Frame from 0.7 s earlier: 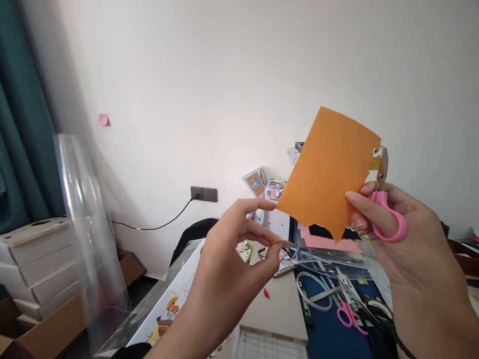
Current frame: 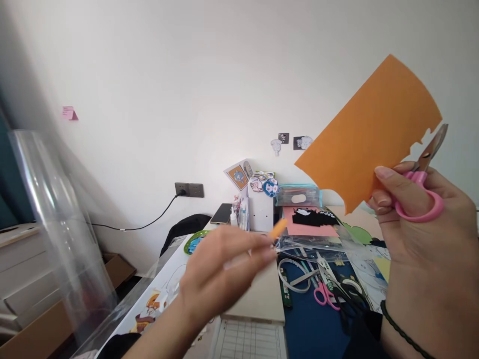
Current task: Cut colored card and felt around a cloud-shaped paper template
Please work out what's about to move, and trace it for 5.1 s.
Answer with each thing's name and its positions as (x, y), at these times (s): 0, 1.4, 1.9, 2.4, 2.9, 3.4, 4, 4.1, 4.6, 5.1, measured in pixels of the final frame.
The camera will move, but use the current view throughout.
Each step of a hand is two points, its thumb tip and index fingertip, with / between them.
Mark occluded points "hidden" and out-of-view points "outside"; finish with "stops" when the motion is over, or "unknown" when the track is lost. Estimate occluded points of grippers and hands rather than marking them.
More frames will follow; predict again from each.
orange card sheet: (368, 132) (365, 139) (364, 137) (364, 137) (363, 136) (362, 138) (361, 137) (359, 138) (363, 139) (372, 138)
large pink-handled scissors: (419, 179) (422, 173) (423, 173) (422, 173) (422, 172) (422, 172) (421, 173) (420, 173) (424, 174) (434, 173)
small white and orange cutout: (277, 231) (252, 239) hidden hidden hidden hidden hidden hidden hidden hidden
left hand: (269, 263)/(265, 262) (256, 239)/(255, 234) (256, 249)/(255, 242) (257, 252)/(256, 247) (266, 256)/(270, 245) (268, 258)/(272, 245) (268, 255)/(272, 244) (266, 251)/(270, 241) (268, 239)/(267, 233) (269, 237)/(268, 232)
right hand: (373, 175)/(395, 178) (376, 172)/(390, 176) (383, 172)/(391, 176) (376, 173)/(392, 174) (378, 175)/(393, 175) (378, 175)/(396, 176) (375, 176)/(393, 176) (376, 176)/(393, 176) (377, 175)/(399, 173) (386, 173)/(407, 174)

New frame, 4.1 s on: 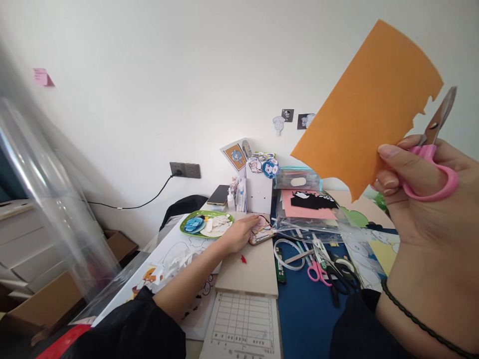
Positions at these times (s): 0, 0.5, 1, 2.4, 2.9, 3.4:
orange card sheet: (367, 110) (371, 110) (381, 110) (311, 178) (258, 189) (255, 187)
large pink-handled scissors: (428, 150) (432, 151) (443, 151) (371, 202) (304, 284) (269, 286)
left hand: (258, 231)/(262, 222) (261, 220)/(260, 214) (262, 218)/(261, 214) (245, 187)/(258, 198) (244, 190)/(250, 192) (241, 188)/(248, 189)
right hand: (378, 154)/(398, 153) (380, 153)/(404, 151) (390, 151)/(413, 151) (335, 201)/(353, 201) (290, 283)/(294, 275) (267, 282)/(270, 284)

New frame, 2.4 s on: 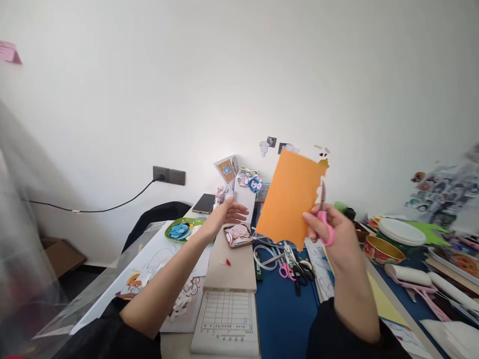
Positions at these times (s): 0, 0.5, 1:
orange card sheet: (290, 197) (251, 201) (249, 200)
large pink-handled scissors: (323, 215) (280, 278) (252, 284)
right hand: (304, 214)/(314, 214) (269, 278)/(272, 272) (250, 280)/(252, 282)

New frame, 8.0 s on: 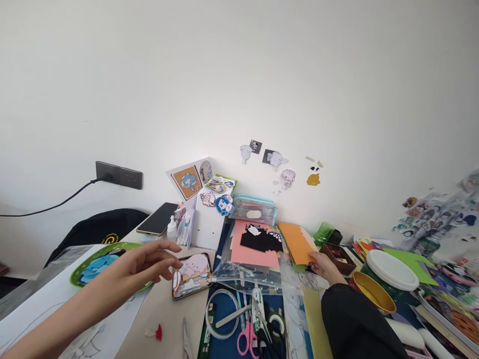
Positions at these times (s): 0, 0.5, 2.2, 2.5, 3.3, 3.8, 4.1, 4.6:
yellow card with white cloud template: (314, 323) (314, 323) (333, 320) (336, 324) (419, 346) (241, 334) (232, 240) (199, 211)
left hand: (177, 256)/(180, 251) (174, 256)/(180, 251) (137, 274)/(161, 262) (133, 274)/(158, 260) (144, 273)/(167, 255) (152, 319)/(184, 271) (153, 286)/(177, 256) (162, 265)/(177, 256)

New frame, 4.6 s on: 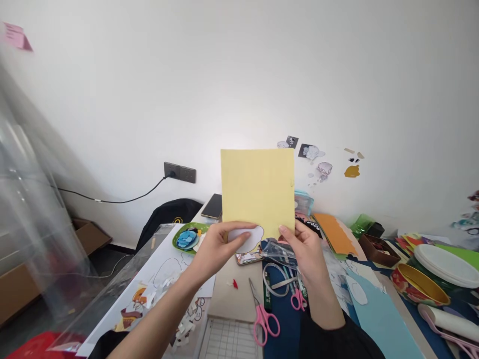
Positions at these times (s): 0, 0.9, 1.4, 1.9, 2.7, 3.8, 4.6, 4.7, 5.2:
large pink-handled scissors: (260, 314) (260, 312) (326, 250) (307, 219) (277, 246) (277, 246) (313, 224) (321, 222) (311, 221)
yellow card with white cloud template: (258, 197) (242, 189) (244, 184) (249, 182) (231, 185) (213, 176) (250, 182) (264, 182) (256, 181)
left hand: (250, 231)/(256, 227) (244, 225)/(249, 219) (249, 225)/(252, 207) (257, 230)/(261, 219) (239, 222)/(236, 207) (246, 235)/(250, 214) (260, 229)/(257, 212) (249, 222)/(242, 204) (245, 221)/(231, 199)
right hand: (281, 224)/(275, 222) (272, 325)/(263, 314) (291, 243)/(299, 248) (277, 221)/(289, 227) (257, 265)/(257, 256) (250, 257)/(253, 257) (283, 222)/(291, 226) (291, 217)/(300, 223) (286, 218)/(294, 224)

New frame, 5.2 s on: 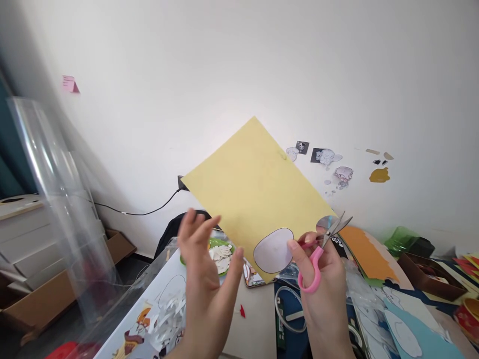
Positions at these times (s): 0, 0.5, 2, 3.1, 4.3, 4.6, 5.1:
large pink-handled scissors: (317, 254) (295, 272) (273, 293) (280, 299) (282, 298) (281, 295) (280, 291)
yellow card with white cloud template: (257, 194) (259, 214) (223, 222) (231, 215) (237, 214) (234, 211) (229, 217)
left hand: (240, 245)/(224, 219) (253, 245)/(221, 209) (241, 243)/(242, 214) (252, 251)/(250, 216) (253, 256)/(256, 224) (249, 247)/(246, 213) (249, 243)/(249, 220)
right hand: (293, 238)/(305, 245) (269, 254)/(281, 253) (247, 303)/(245, 278) (255, 306)/(257, 311) (267, 315)/(278, 316) (264, 313)/(272, 310) (256, 305)/(252, 284)

